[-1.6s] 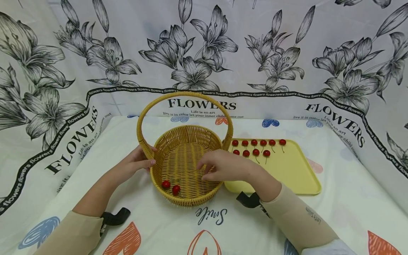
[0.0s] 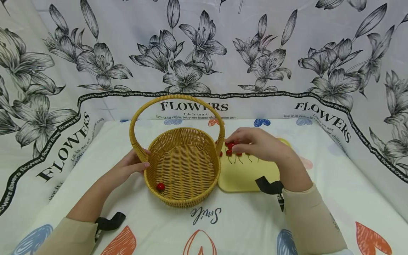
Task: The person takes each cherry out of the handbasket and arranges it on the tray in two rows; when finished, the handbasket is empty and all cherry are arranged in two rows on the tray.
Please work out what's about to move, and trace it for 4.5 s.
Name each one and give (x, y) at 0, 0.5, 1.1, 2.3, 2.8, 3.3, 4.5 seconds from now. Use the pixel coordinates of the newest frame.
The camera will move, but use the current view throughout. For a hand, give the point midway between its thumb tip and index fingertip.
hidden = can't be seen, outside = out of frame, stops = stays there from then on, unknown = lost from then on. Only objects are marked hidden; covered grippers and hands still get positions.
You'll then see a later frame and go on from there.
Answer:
red cherry: (230, 146) (266, 139) (267, 152) hidden (268, 152) stops
red cherry: (161, 187) (161, 187) (161, 187) (161, 187) (161, 187) hidden (252, 132)
right hand: (225, 146) (262, 140) (265, 154) (226, 164) (177, 188) (160, 194) (246, 133)

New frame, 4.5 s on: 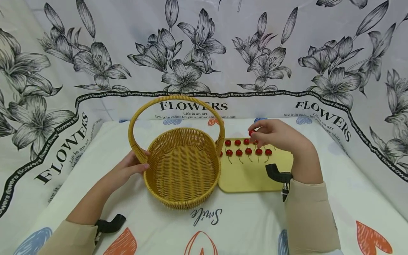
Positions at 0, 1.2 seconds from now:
red cherry: (252, 132) (279, 150)
right hand: (246, 134) (275, 152)

